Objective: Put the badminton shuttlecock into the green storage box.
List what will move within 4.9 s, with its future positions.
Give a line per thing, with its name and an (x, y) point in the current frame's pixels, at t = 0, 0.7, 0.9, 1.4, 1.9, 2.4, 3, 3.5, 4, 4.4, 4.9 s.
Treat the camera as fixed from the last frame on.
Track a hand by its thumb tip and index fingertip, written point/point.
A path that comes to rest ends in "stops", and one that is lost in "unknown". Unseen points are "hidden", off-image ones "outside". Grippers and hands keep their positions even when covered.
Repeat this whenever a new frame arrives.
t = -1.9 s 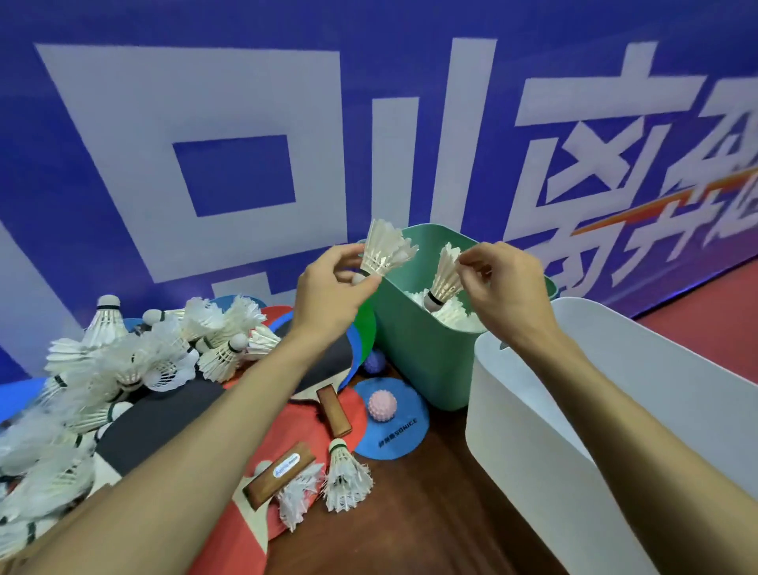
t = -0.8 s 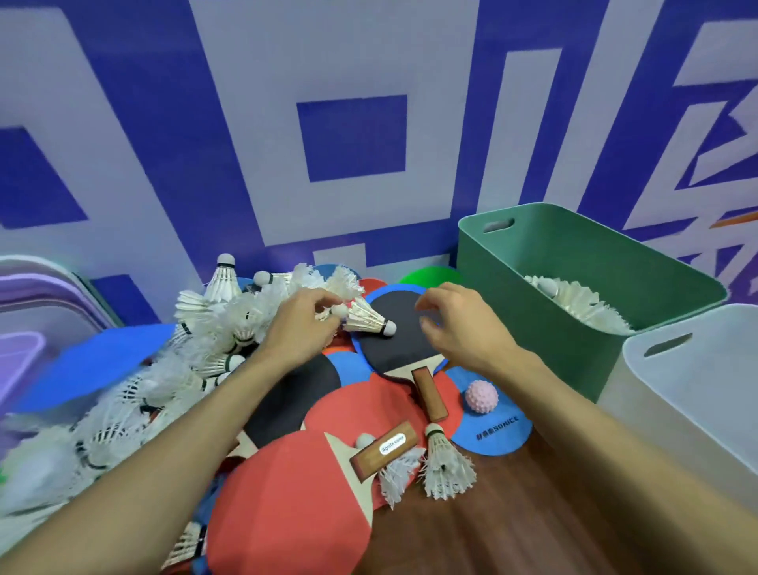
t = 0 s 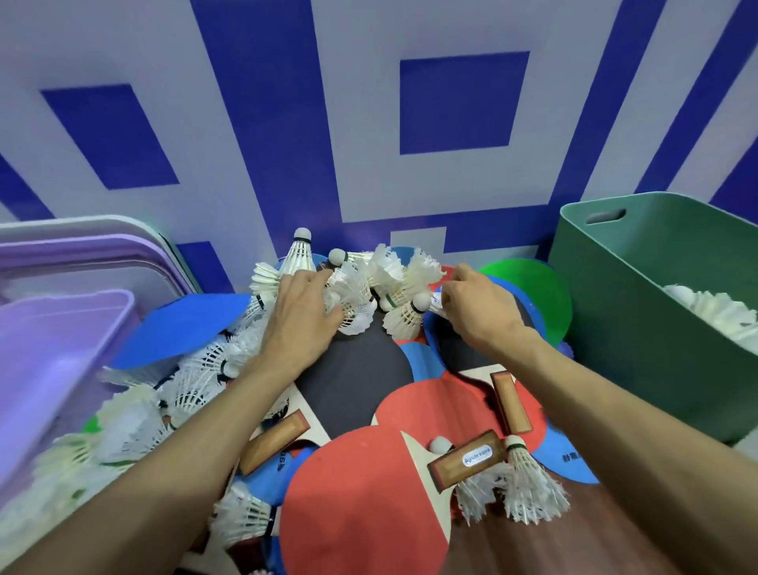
white shuttlecock: (438, 305) (527, 275) (665, 256) outside hidden hidden hidden hidden hidden hidden hidden
white shuttlecock: (332, 296) (386, 286) (518, 269) (701, 260) hidden hidden hidden hidden hidden hidden hidden
white shuttlecock: (405, 317) (405, 317) (405, 317) (405, 317) (405, 317) (405, 317) (422, 320) (671, 244) outside hidden hidden
white shuttlecock: (417, 275) (417, 275) (417, 275) (417, 275) (417, 275) (417, 275) (417, 275) (548, 224) (661, 235) (640, 240) hidden
left hand: (334, 304)/(328, 268) (367, 255)/(389, 221) (494, 234)/(522, 212) (664, 241)/(698, 214) (560, 278)/(587, 264) (366, 296)/(379, 272) (369, 284)/(367, 288) (540, 228)/(535, 235) (651, 228)/(640, 212) (606, 265)/(613, 218) (396, 305)/(409, 292)
right hand: (452, 300)/(453, 301) (546, 275)/(543, 276) (697, 250)/(690, 249) outside outside (494, 296)/(485, 288) (443, 320)/(435, 307) (684, 255)/(682, 241) outside (712, 273)/(694, 253) (512, 329)/(500, 317)

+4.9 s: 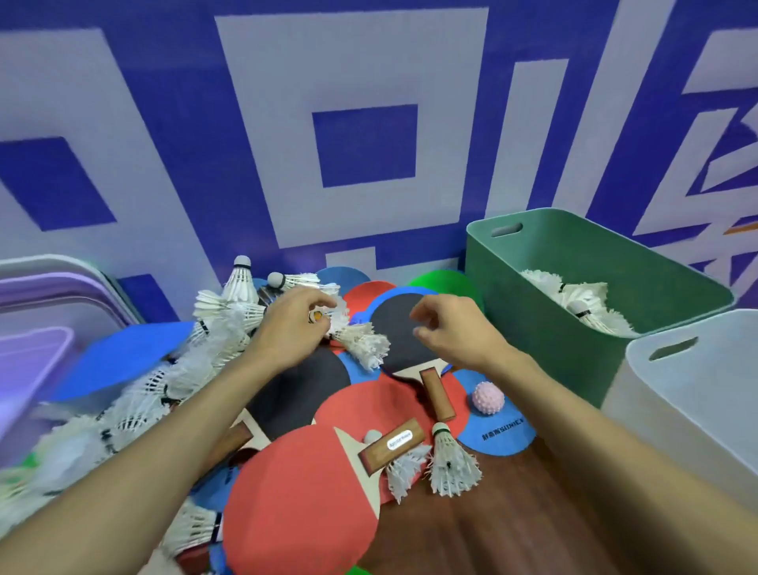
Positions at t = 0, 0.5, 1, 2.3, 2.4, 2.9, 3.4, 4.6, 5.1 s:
frayed white shuttlecock: (365, 345) (357, 333) (391, 336) (422, 392) stops
white shuttlecock: (332, 314) (338, 305) (348, 285) hidden hidden hidden hidden hidden hidden
white plastic shuttlecock: (287, 329) (287, 329) (287, 329) (287, 329) (287, 329) (287, 329) (282, 328) (576, 250) hidden
white shuttlecock: hidden hidden hidden hidden hidden hidden (233, 336) (525, 246) hidden
left hand: (324, 317)/(336, 305) (327, 320)/(329, 308) (351, 298)/(343, 295) (447, 278)/(455, 266) (414, 290)/(425, 281) (250, 326)/(258, 306) (228, 334)/(241, 303) (522, 224)/(522, 205) (448, 292)/(452, 275)
right hand: (421, 328)/(413, 319) (374, 336)/(372, 325) (413, 311)/(401, 290) (525, 270)/(513, 256) (489, 283)/(477, 268) (335, 330)/(336, 318) (291, 330)/(300, 334) (591, 242)/(581, 247) (526, 263)/(519, 256)

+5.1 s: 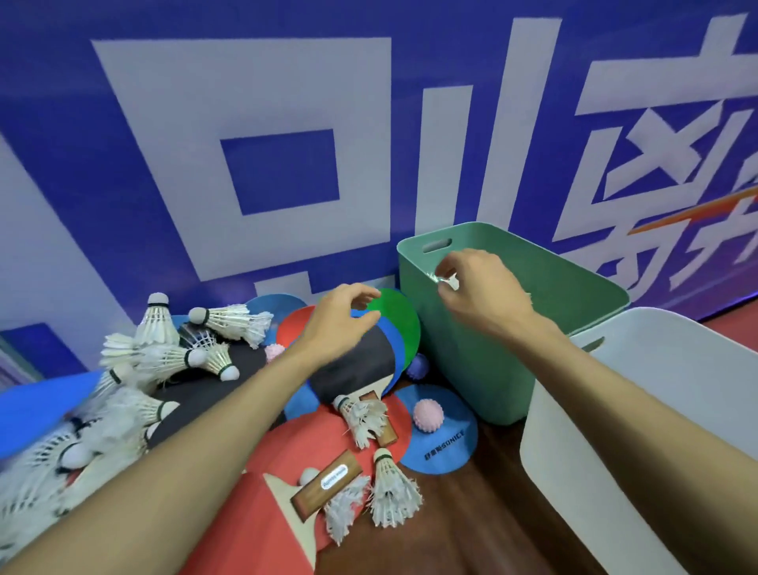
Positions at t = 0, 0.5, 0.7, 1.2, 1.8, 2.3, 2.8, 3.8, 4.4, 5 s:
frayed white shuttlecock: (361, 416) (361, 416) (369, 414) (354, 391) (453, 272) hidden hidden hidden hidden hidden
white shuttlecock with green band: (392, 490) (392, 490) (393, 489) (398, 420) (510, 268) hidden hidden hidden hidden hidden
white shuttlecock: (175, 360) (175, 360) (175, 360) (175, 360) (175, 360) (175, 360) (175, 360) (190, 353) (219, 353) (330, 297)
white shuttlecock: (220, 362) (220, 362) (220, 362) (220, 362) (220, 362) (220, 362) (222, 356) (224, 345) (293, 357) (389, 293)
black shuttlecock: (198, 338) (198, 338) (198, 338) (198, 338) (198, 338) (198, 338) (198, 338) (213, 316) (281, 305) (399, 407)
left hand: (376, 315)/(380, 296) (372, 404)/(359, 383) (374, 413)/(362, 395) (343, 376)/(350, 372) (442, 254)/(450, 252) (443, 271)/(446, 252) (280, 338)/(294, 323) (169, 354)/(172, 344) (209, 343)/(216, 329) (316, 288)/(323, 279)
right hand: (445, 281)/(439, 274) (393, 501)/(392, 453) (395, 495)/(384, 462) (407, 408)/(398, 407) (528, 254)/(523, 247) (507, 280)/(504, 271) (331, 332)/(325, 325) (223, 359)/(225, 344) (289, 358)/(287, 347) (395, 303)/(400, 297)

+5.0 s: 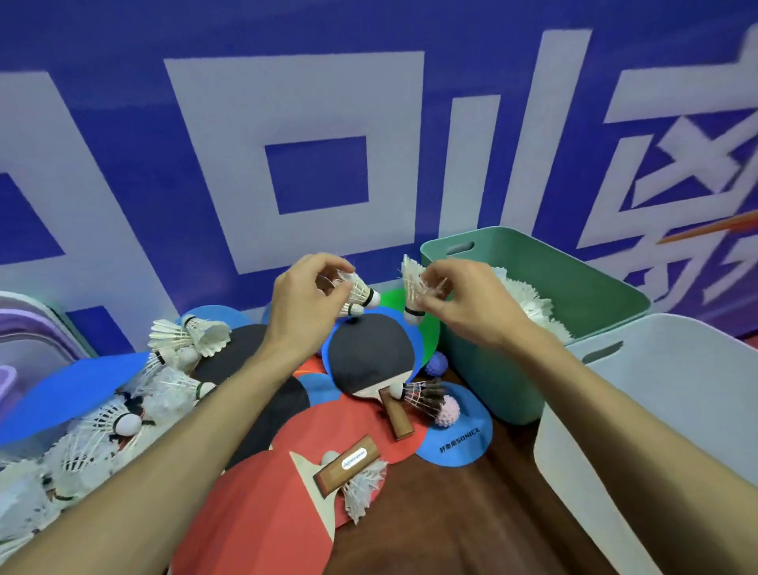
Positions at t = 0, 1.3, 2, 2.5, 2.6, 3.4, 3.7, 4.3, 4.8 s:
black shuttlecock: (419, 395) (416, 395) (389, 336) (388, 319) (391, 313) (552, 279) (554, 291) (558, 316) (558, 316)
white shuttlecock: (258, 306) (258, 306) (337, 303) (354, 298) (361, 286) (508, 282) hidden hidden hidden
left hand: (346, 282)/(353, 273) (343, 357)/(359, 351) (337, 313)/(322, 296) (345, 304)/(341, 301) (354, 294)/(351, 293) (487, 275)/(484, 256) (454, 288)/(461, 271) (259, 353)/(274, 342) (223, 336)/(208, 318)
right hand: (419, 298)/(423, 293) (430, 374)/(436, 367) (397, 330)/(388, 326) (397, 321)/(390, 319) (402, 316)/(396, 314) (564, 282)/(559, 270) (543, 283)/(538, 267) (351, 339)/(350, 334) (302, 325)/(306, 315)

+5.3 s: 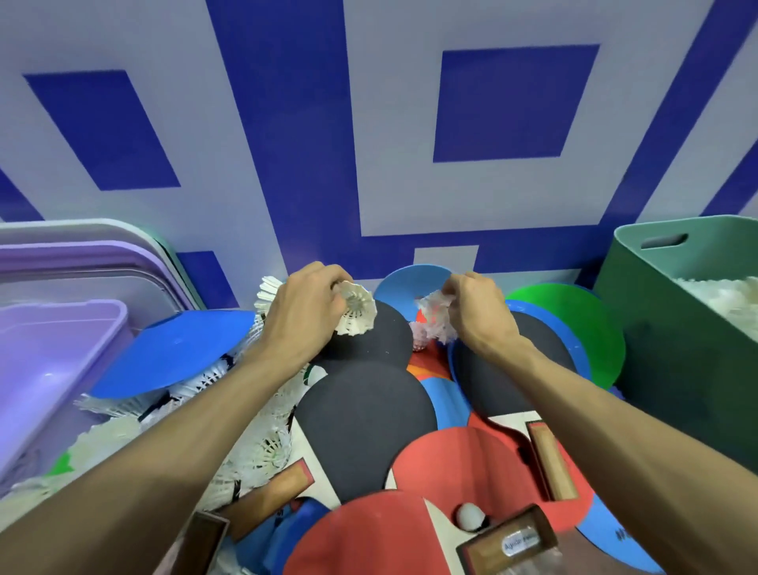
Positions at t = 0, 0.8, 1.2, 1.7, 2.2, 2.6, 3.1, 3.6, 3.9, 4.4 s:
frayed white shuttlecock: (437, 315) outside outside hidden hidden hidden hidden hidden hidden hidden
white shuttlecock: (354, 308) (715, 305) (721, 268) hidden hidden hidden hidden hidden hidden hidden
white plastic shuttlecock: hidden hidden hidden hidden hidden hidden (154, 423) (146, 425) (259, 377) (704, 310)
white shuttlecock: hidden hidden hidden hidden hidden (272, 388) (273, 383) (284, 400) (355, 374) outside
left hand: (335, 285)/(348, 282) (717, 304)/(729, 290) (717, 269)/(697, 222) (575, 305)/(595, 284) (287, 394)/(309, 369) (204, 418)/(212, 388) (159, 426)/(168, 392) (105, 440)/(137, 432) (214, 349)/(228, 337) (660, 300)/(680, 292)
right hand: (466, 298)/(450, 288) outside outside (699, 308)/(670, 284) (431, 410)/(417, 406) (280, 406)/(280, 385) (288, 381)/(289, 382) (301, 392)/(304, 397) (382, 368)/(385, 367) outside

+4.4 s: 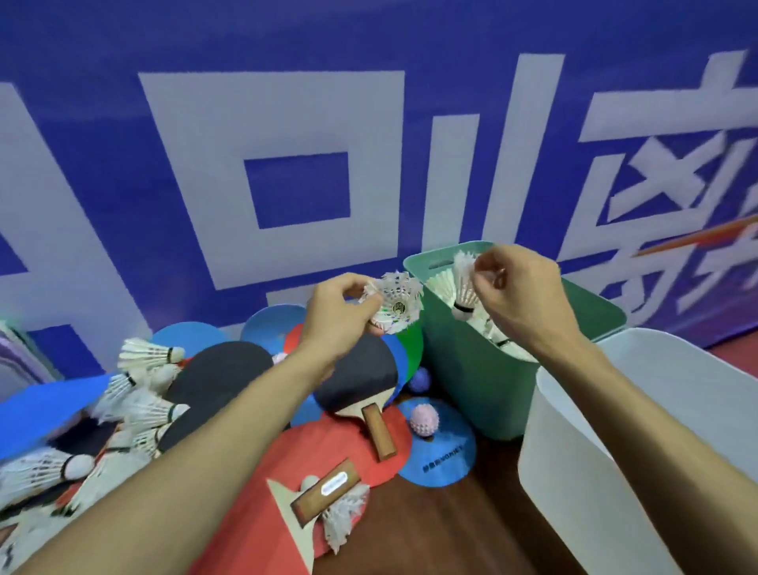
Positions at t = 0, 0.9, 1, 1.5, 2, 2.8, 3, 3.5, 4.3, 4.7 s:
white shuttlecock with green band: outside outside outside outside outside (47, 510) (75, 483) (324, 339) (444, 273) hidden
white shuttlecock: (110, 488) (110, 488) (110, 488) (110, 488) (97, 494) (202, 419) (223, 420) (385, 315) (480, 270) hidden
left hand: (376, 299)/(383, 293) (400, 328)/(413, 314) (353, 348)/(365, 336) outside outside (51, 533)/(60, 459) (27, 519)/(75, 450) (312, 349)/(332, 312) (436, 288)/(446, 268) (327, 341)/(339, 324)
right hand: (479, 269)/(479, 273) (469, 312)/(457, 299) (417, 328)/(407, 316) (146, 440)/(143, 431) (126, 495)/(129, 506) (228, 387)/(232, 406) (253, 384)/(248, 407) (414, 297)/(405, 305) (501, 270)/(489, 265) (392, 307)/(383, 301)

